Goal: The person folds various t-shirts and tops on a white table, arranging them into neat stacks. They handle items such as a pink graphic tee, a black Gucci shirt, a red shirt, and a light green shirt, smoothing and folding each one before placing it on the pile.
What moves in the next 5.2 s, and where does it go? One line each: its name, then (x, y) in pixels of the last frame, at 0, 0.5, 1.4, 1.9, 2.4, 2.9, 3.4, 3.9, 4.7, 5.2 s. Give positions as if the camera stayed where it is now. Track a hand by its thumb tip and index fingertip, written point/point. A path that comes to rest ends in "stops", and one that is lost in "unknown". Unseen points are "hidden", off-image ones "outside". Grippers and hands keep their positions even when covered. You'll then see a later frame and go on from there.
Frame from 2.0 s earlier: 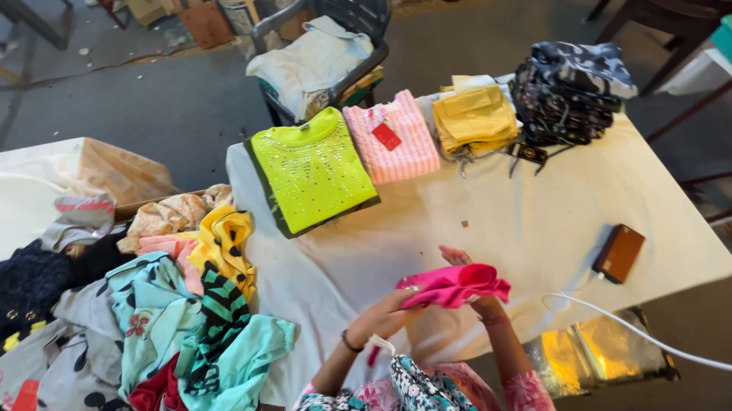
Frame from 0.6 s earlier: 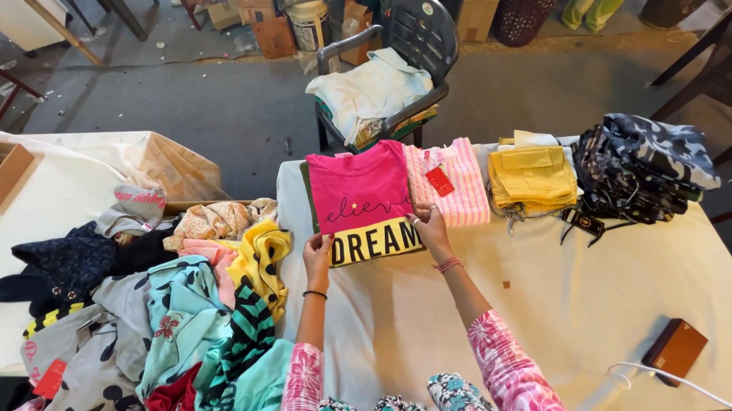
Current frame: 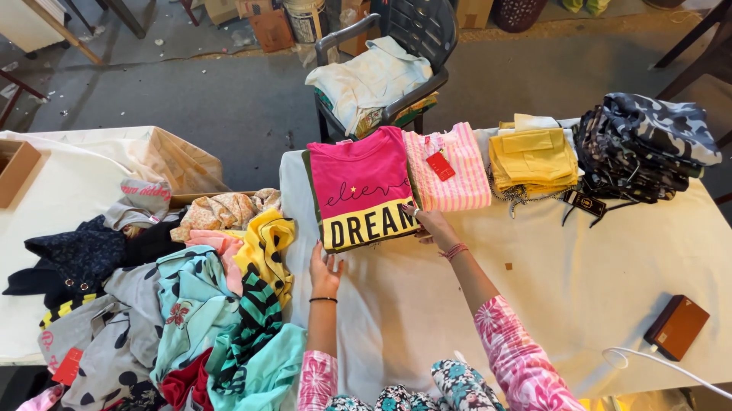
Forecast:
pink DREAM t-shirt: (363, 190) (374, 189) (406, 262) (509, 315) (491, 302) (490, 305) (505, 305) (506, 305) (493, 307) (499, 308)
olive green sunflower t-shirt: (311, 188) (319, 187) (343, 285) (433, 299) (444, 284) (457, 282) stops
left hand: (318, 242)/(321, 243) (349, 232)/(368, 236) (396, 285)/(410, 278) (416, 265)/(448, 263) (444, 332)/(438, 324) (448, 294)/(426, 277) (486, 291)/(466, 281) (479, 303)/(472, 276) (464, 281)/(456, 276) (476, 290)/(459, 274)
right hand: (406, 208)/(416, 225) (407, 201)/(406, 209) (468, 264)/(455, 251) (553, 348)/(547, 320) (521, 349)/(513, 342) (511, 338)/(539, 322) (489, 335)/(506, 313) stops

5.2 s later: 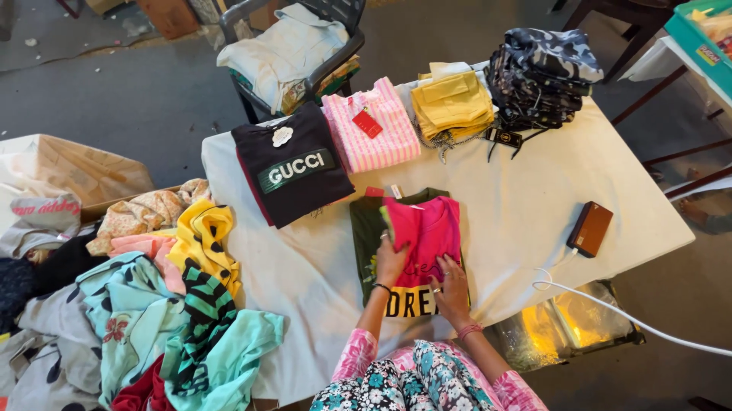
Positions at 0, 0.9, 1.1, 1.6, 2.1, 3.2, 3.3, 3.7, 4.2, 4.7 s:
pink DREAM t-shirt: (423, 251) hidden hidden (412, 247) stops
black Gucci t-shirt: (293, 167) (293, 167) (293, 167) (293, 167) (293, 167) (293, 167) (293, 167) (289, 164) (296, 168) (376, 213)
left hand: (409, 241)/(392, 230) (464, 314)/(477, 305) (456, 313)/(466, 303) (382, 241)/(378, 234) (394, 276)/(386, 283) (315, 192)/(313, 180) (314, 189)/(313, 179) (318, 193)/(317, 181) (290, 214)/(294, 212) (366, 246)/(360, 233)
right hand: (430, 278)/(438, 255) (527, 264)/(502, 253) (533, 256)/(510, 248) (440, 237)/(437, 230) (442, 264)/(448, 258) (440, 275)/(448, 268) (431, 271)/(462, 252) (343, 189)/(334, 191) (343, 193)/(341, 184) (424, 227)/(422, 214)

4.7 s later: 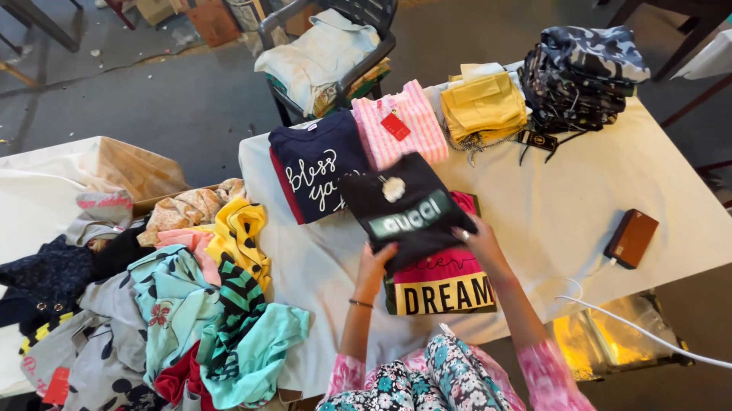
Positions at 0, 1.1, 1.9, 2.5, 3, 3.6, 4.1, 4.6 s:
black Gucci t-shirt: (406, 212) (437, 249) (446, 255) (446, 255) (446, 255) (446, 255) hidden hidden
navy 'bless your heart' t-shirt: (319, 167) (319, 167) (319, 167) (333, 163) (349, 186) (435, 170) (442, 248) (438, 249)
left hand: (394, 245)/(389, 233) (394, 214)/(390, 210) (362, 235)/(363, 233) (315, 191)/(321, 196) (354, 216)/(353, 210) (390, 184)/(394, 178) (414, 290)/(416, 295) (400, 289)/(385, 286)
right hand: (453, 229)/(451, 216) (466, 214)/(467, 208) (489, 287)/(496, 277) (480, 275)/(486, 263) (401, 210)/(380, 219) (488, 162)/(482, 163) (484, 294)/(480, 290) (468, 286)/(486, 266)

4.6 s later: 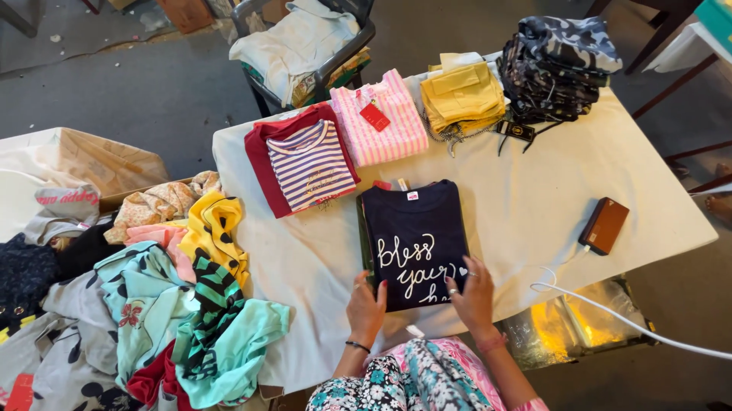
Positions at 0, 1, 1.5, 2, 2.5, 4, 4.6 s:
purple and white striped top: (311, 166) (314, 157) (372, 195) (417, 241) (414, 239) (461, 79) (461, 79)
left hand: (382, 282)/(367, 279) (304, 180)/(304, 180) (376, 199)/(373, 190) (399, 273)/(399, 266) (393, 239)/(388, 238) (439, 128)/(435, 123) (286, 188)/(260, 185)
right hand: (450, 277)/(468, 257) (396, 274)/(394, 247) (438, 217)/(406, 222) (449, 263)/(460, 250) (443, 238)/(442, 239) (508, 109)/(511, 103) (440, 245)/(439, 244)

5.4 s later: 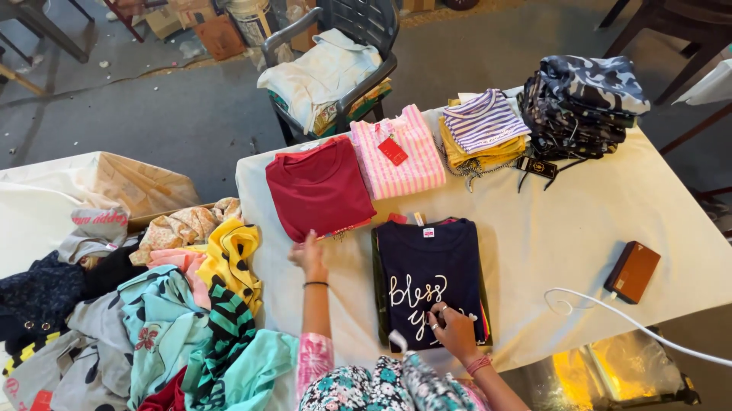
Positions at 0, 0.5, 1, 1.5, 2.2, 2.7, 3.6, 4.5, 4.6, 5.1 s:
dark red t-shirt: (320, 188) (319, 181) (320, 187) (317, 186) (306, 172) (342, 173) (409, 237) (431, 279) (431, 286) (430, 292)
left hand: (311, 230)/(296, 239) (317, 205)/(324, 212) (326, 207)/(321, 224) (316, 201)/(320, 202) (302, 174)/(303, 168) (335, 178)/(340, 171) (404, 254)/(395, 241) (436, 323)/(426, 310) (439, 329)/(442, 320) (429, 336)/(440, 338)
right hand: (431, 313)/(435, 312) (429, 309)/(435, 309) (429, 311)/(434, 311) (429, 312)/(434, 312) (431, 312)/(435, 311) (430, 300)/(431, 300) (414, 284)/(387, 293) (480, 232)/(462, 228) (482, 234)/(466, 231) (457, 270)/(455, 261)

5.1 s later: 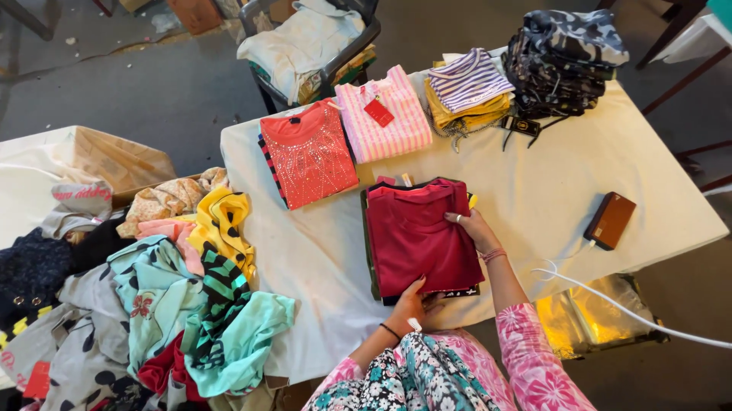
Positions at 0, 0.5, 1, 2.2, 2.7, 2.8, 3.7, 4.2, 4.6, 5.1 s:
navy 'bless your heart' t-shirt: (451, 293) (451, 293) (451, 293) (451, 293) (451, 293) (432, 294) (424, 286) (314, 171) (323, 176) (319, 163)
dark red t-shirt: (422, 237) (424, 229) (424, 236) (427, 240) (422, 241) (422, 240) (404, 223) (295, 120) (305, 133) (293, 117)
left hand: (422, 278)/(433, 280) (392, 268)/(390, 262) (395, 243)/(382, 246) (310, 190)/(292, 189) (364, 246)/(364, 247) (385, 242)/(370, 242) (362, 231)/(366, 225) (262, 140)/(267, 138) (272, 146)/(276, 149) (291, 124)/(279, 109)
right hand: (447, 214)/(445, 207) (456, 198)/(473, 193) (455, 233)/(460, 233) (461, 240)/(468, 240) (457, 239)/(462, 240) (457, 232)/(458, 231) (440, 219)/(440, 213) (321, 112)/(322, 100) (333, 128)/(342, 120) (318, 123)/(313, 109)

